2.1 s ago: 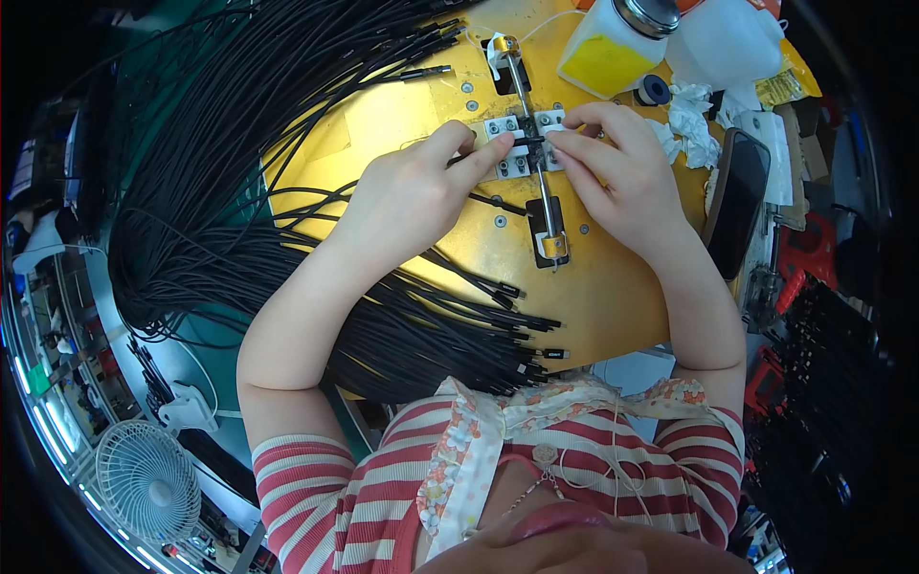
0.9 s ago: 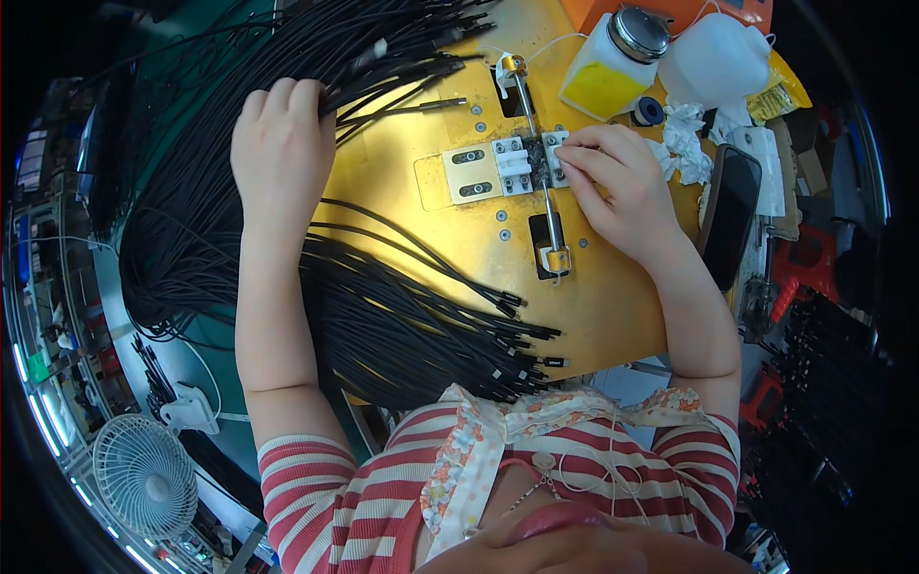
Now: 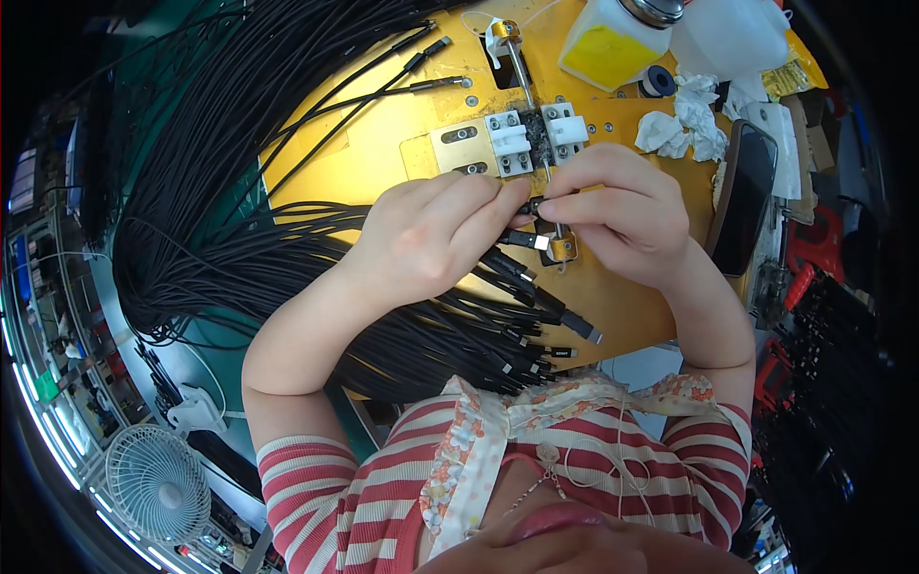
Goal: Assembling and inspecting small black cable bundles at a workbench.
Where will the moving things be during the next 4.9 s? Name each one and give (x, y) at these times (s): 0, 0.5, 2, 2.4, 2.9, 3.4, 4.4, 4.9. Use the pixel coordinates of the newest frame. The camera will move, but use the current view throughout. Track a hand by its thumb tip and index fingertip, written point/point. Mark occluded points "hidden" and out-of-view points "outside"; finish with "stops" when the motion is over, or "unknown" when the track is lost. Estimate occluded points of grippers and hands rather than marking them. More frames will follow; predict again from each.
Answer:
small bunch of black cables: (503, 244) (493, 240) (491, 191) (490, 176) (491, 184) (490, 186) (487, 224) (489, 171)
left hand: (503, 216)/(521, 180) (500, 221)/(509, 192) (464, 185)/(505, 143) (453, 170)/(496, 139) (441, 184)/(510, 140) (449, 185)/(511, 139) (496, 233)/(513, 192) (461, 175)/(509, 143)
right hand: (560, 214)/(549, 207) (563, 222)/(551, 207) (573, 184)/(571, 176) (565, 167)/(561, 154) (558, 139)/(558, 130) (571, 168)/(571, 150) (573, 212)/(571, 203) (554, 141)/(556, 129)

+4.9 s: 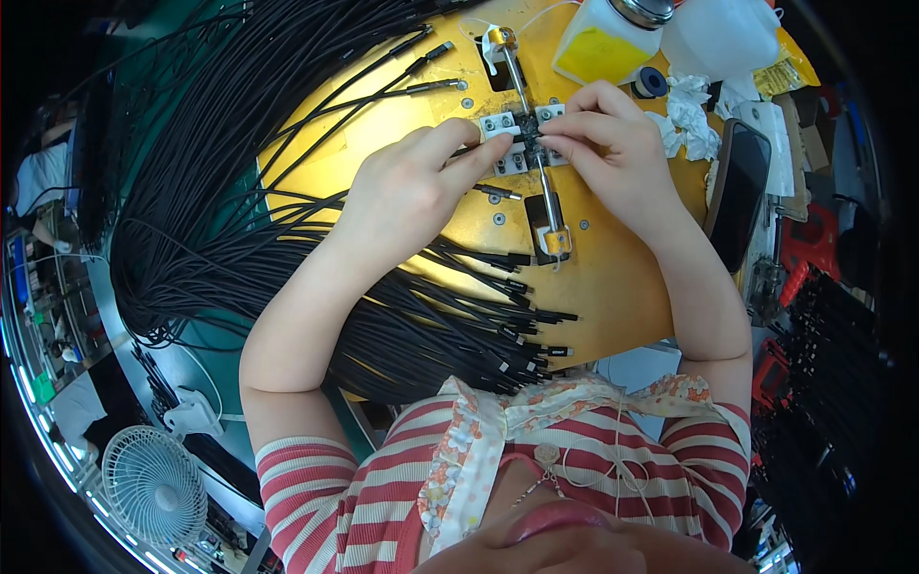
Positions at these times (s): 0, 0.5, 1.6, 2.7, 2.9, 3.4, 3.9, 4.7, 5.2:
small bunch of black cables: (485, 172) (484, 171) (506, 204) (514, 138) (512, 138) (484, 145) hidden hidden hidden
small bunch of black cables: (373, 90) (373, 90) (373, 90) (373, 90) (373, 90) (373, 90) (359, 94) (502, 224) (500, 215)
left hand: (457, 176)/(504, 144) (460, 182)/(508, 141) (502, 226)/(500, 206) (466, 180)/(501, 142) (460, 178)/(503, 142) (462, 176)/(481, 146) (336, 125)/(332, 99) (479, 210)/(504, 175) (494, 206)/(509, 177)
right hand: (549, 143)/(551, 131) (551, 159)/(554, 140) (568, 206)/(569, 191) (557, 150)/(557, 137) (559, 157)/(556, 140) (562, 161)/(550, 143) unknown

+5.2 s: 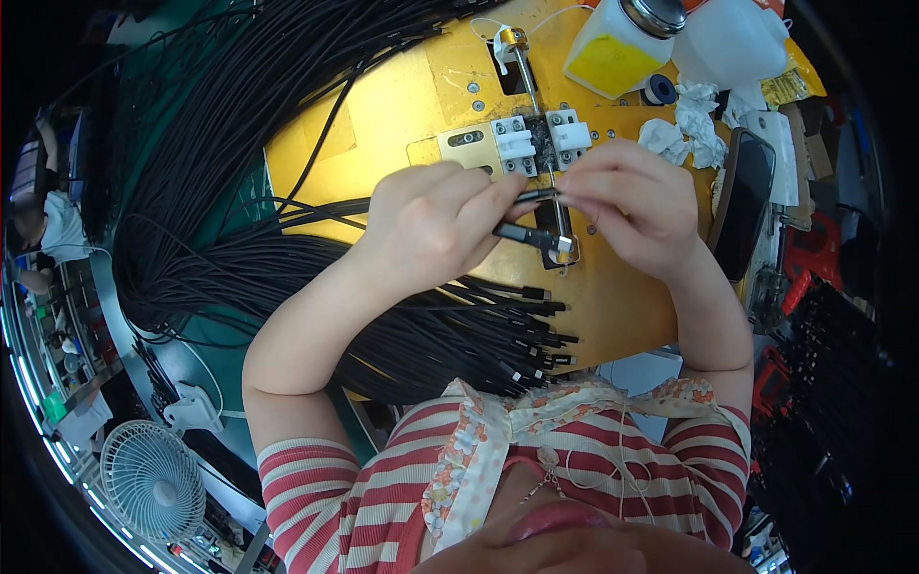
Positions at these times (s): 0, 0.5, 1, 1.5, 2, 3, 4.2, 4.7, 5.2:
small bunch of black cables: (508, 218) (500, 190) (502, 193) (505, 184) (502, 195) (501, 189) (526, 165) (526, 141) (527, 141)
left hand: (502, 208)/(517, 180) (465, 183)/(517, 144) (484, 184)/(517, 147) (469, 183)/(514, 146) (463, 193)/(522, 155) (469, 190)/(515, 147) (500, 187)/(524, 155) (476, 176)/(520, 145) (475, 174)/(520, 142)
right hand: (568, 196)/(566, 184) (565, 147)/(565, 134) (567, 191)/(560, 163) (570, 182)/(564, 166) (570, 156)/(570, 143) (573, 208)/(567, 200) (567, 170)/(567, 157) (562, 143)/(564, 136) (574, 162)/(568, 141)

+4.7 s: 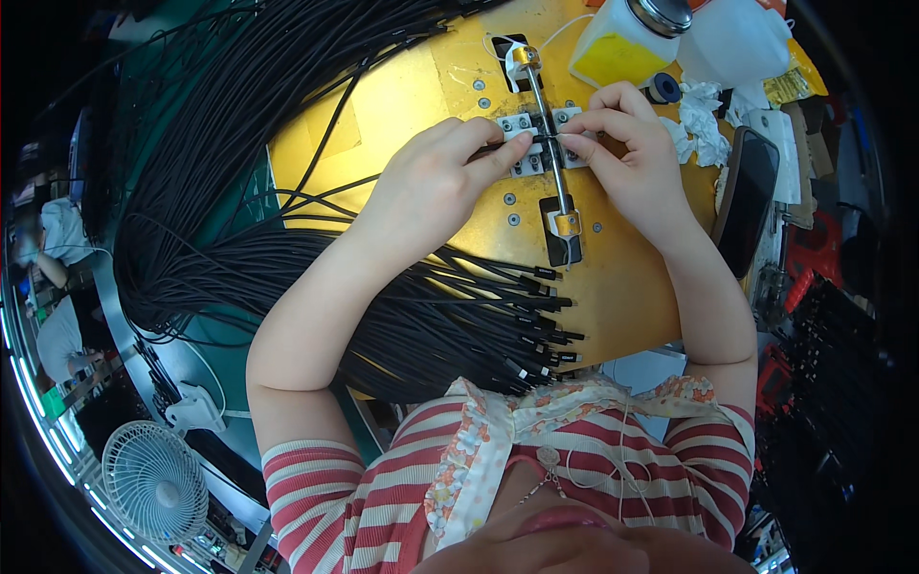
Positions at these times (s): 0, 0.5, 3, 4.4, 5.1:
small bunch of black cables: hidden hidden (464, 173) (488, 194) (478, 203)
left hand: (481, 174)/(525, 143) (480, 172)/(526, 140) (460, 154)/(471, 124) (456, 188)/(521, 143) (465, 217)/(535, 158)
right hand: (567, 142)/(568, 135) (579, 160)/(573, 139) (624, 179)/(638, 150) (552, 226)/(537, 209) (583, 171)/(584, 160)

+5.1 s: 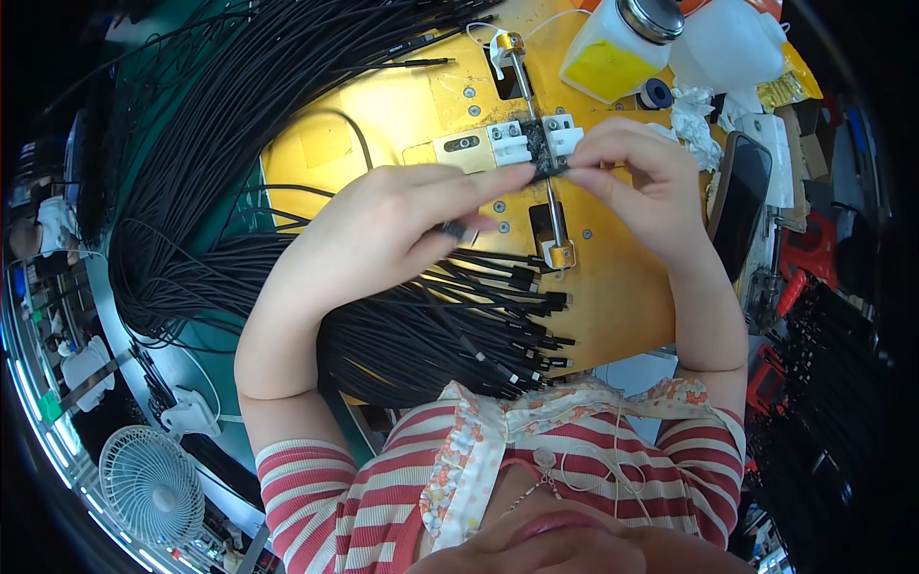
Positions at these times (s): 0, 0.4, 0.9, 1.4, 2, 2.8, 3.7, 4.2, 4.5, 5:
large bundle of black cables: (402, 330) (402, 330) (402, 330) (402, 330) (402, 330) (402, 330) (402, 330) (402, 330) (402, 330) (374, 333)
small bunch of black cables: (467, 212) (476, 181) (475, 183) (474, 186) (507, 269) (520, 180) (519, 148) (510, 137) (443, 147) hidden
left hand: (454, 226)/(523, 167) (441, 187)/(510, 146) (444, 191)/(505, 151) (449, 195)/(505, 153) (486, 286)/(515, 255) (495, 200)/(510, 177) (454, 182)/(505, 148) (464, 167)/(504, 140) (435, 158)/(439, 140) (380, 375)/(417, 352)
right hand: (572, 178)/(573, 167) (554, 152)/(557, 143) (567, 167)/(567, 155) (565, 176)/(561, 160) (532, 290)/(518, 278) (564, 192)/(561, 179) (564, 164)/(562, 150) (554, 167)/(540, 145) (550, 178)/(542, 161) (491, 326)/(479, 320)

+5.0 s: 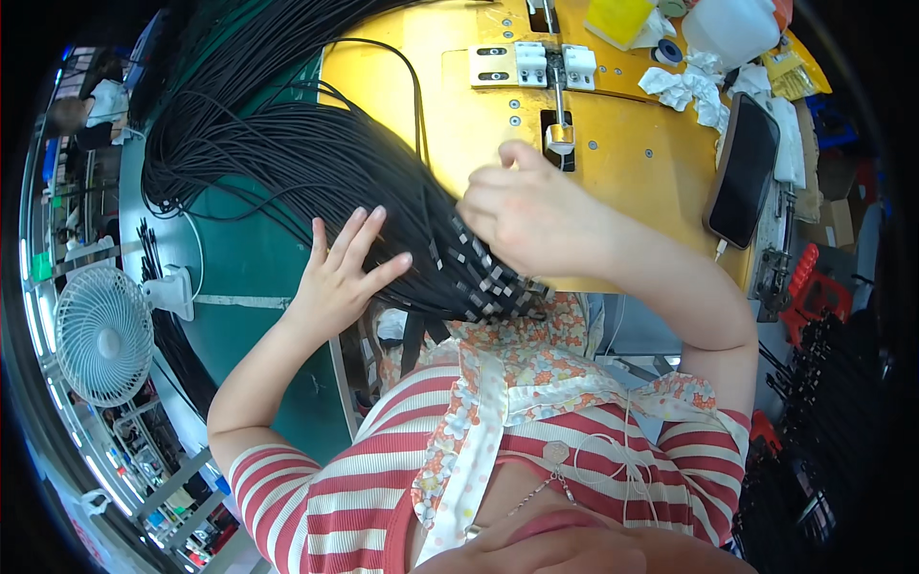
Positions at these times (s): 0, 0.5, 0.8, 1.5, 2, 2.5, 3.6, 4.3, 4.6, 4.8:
large bundle of black cables: (381, 208) (305, 251) (165, 314) (208, 169) stops
large bundle of black cables: (273, 36) (273, 36) (273, 36) (273, 36) outside outside stops
small bunch of black cables: hidden hidden hidden hidden hidden (435, 14) (501, 105) (506, 121) (503, 112) (505, 105)
left hand: (372, 278)/(416, 249) (349, 301)/(362, 288) (181, 325)/(178, 324) (355, 148)/(370, 96) (375, 28)/outside (410, 22)/outside (487, 94)/(495, 79) (495, 114)/(522, 85) (501, 106)/(526, 79) (507, 98)/(539, 74)
right hand: (495, 233)/(484, 224) (508, 191)/(495, 183) (535, 159)/(521, 151) (536, 179)/(530, 162) (540, 174)/(534, 156) (543, 164)/(533, 150) (579, 102)/(564, 63) (574, 118)/(567, 99) (572, 106)/(569, 96) (585, 86)/(582, 74)

